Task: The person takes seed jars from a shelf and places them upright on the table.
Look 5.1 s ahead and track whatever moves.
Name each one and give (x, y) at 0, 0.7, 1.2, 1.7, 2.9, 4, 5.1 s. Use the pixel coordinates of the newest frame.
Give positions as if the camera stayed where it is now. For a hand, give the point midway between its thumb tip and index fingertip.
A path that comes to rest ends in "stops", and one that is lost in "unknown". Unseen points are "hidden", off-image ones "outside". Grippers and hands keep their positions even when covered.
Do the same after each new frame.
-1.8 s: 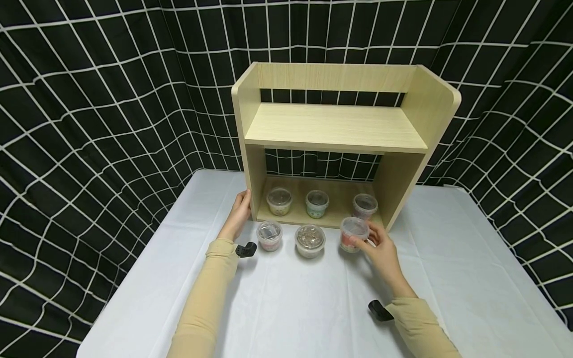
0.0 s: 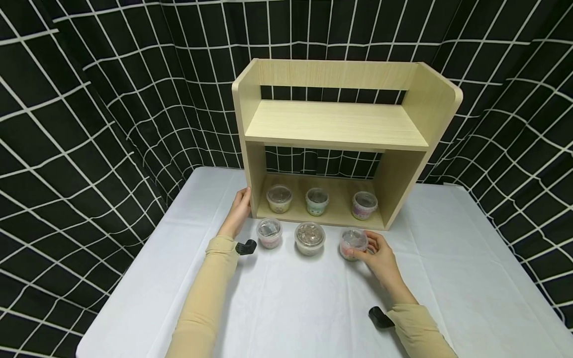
right hand: (363, 242) (362, 243) (371, 239) (380, 224) (375, 194) (373, 197) (371, 202)

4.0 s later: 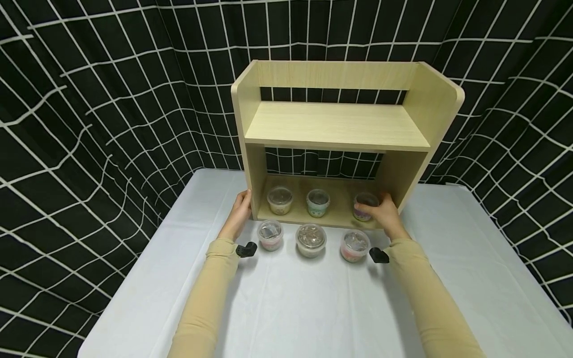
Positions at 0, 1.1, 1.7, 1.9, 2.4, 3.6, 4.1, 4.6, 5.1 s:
clear seed jar with purple label: (364, 206) (365, 206) (365, 205) (366, 205) (366, 202) (356, 192) (348, 195) (334, 200) (313, 216)
right hand: (375, 197) (372, 203) (372, 203) (372, 202) (374, 199) (364, 188) (356, 191) (341, 197) (321, 213)

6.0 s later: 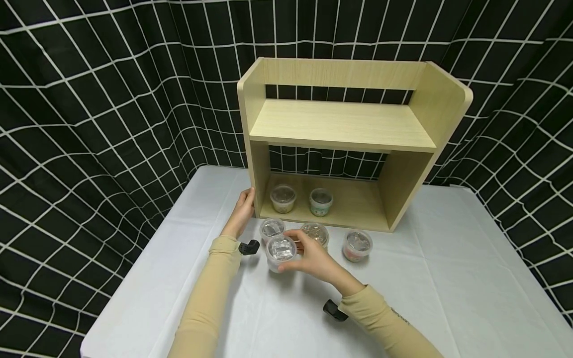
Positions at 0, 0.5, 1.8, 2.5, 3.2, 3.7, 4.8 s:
clear seed jar with purple label: (281, 253) (272, 262) stops
right hand: (286, 251) (277, 261) (274, 262) (275, 262) (294, 245) (308, 223) (326, 202)

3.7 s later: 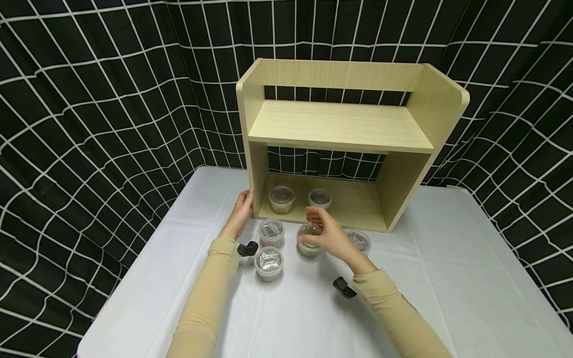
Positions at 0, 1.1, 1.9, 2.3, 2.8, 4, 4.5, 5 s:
clear seed jar with teal label: (319, 201) (319, 201) (319, 204) (319, 204) (318, 203) (325, 197) (326, 189) (322, 192)
right hand: (307, 223) (325, 202) (328, 197) (329, 198) (327, 202) (331, 196) (332, 188) (331, 189)

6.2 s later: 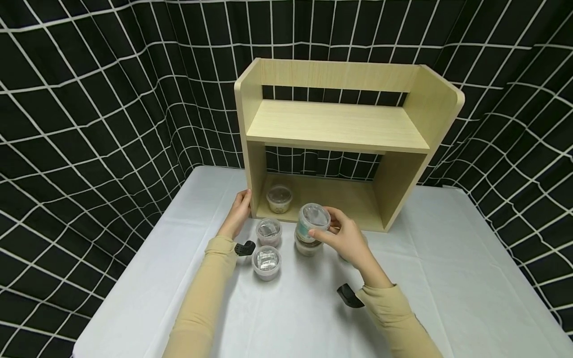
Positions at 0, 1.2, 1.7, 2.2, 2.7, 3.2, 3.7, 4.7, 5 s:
clear seed jar with teal label: (312, 222) (314, 258) (312, 266) (310, 268) stops
right hand: (322, 219) (321, 257) (319, 266) (317, 268) (315, 269) (315, 269) (318, 264) (317, 206) (311, 195)

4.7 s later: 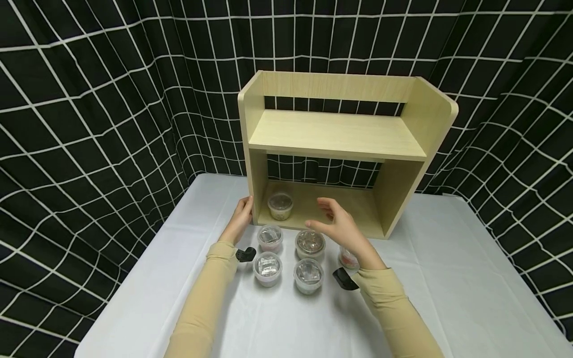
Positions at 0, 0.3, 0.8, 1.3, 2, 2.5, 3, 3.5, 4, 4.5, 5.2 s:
clear seed jar with yellow label: (280, 206) (280, 206) (280, 206) (280, 206) (279, 205) (280, 205) (280, 205) (279, 204) (280, 204) (280, 196) (297, 193)
right hand: (317, 211) (312, 200) (302, 192) (298, 194) (293, 201) (291, 202) (288, 205) (287, 204) (287, 203) (285, 196) (304, 192)

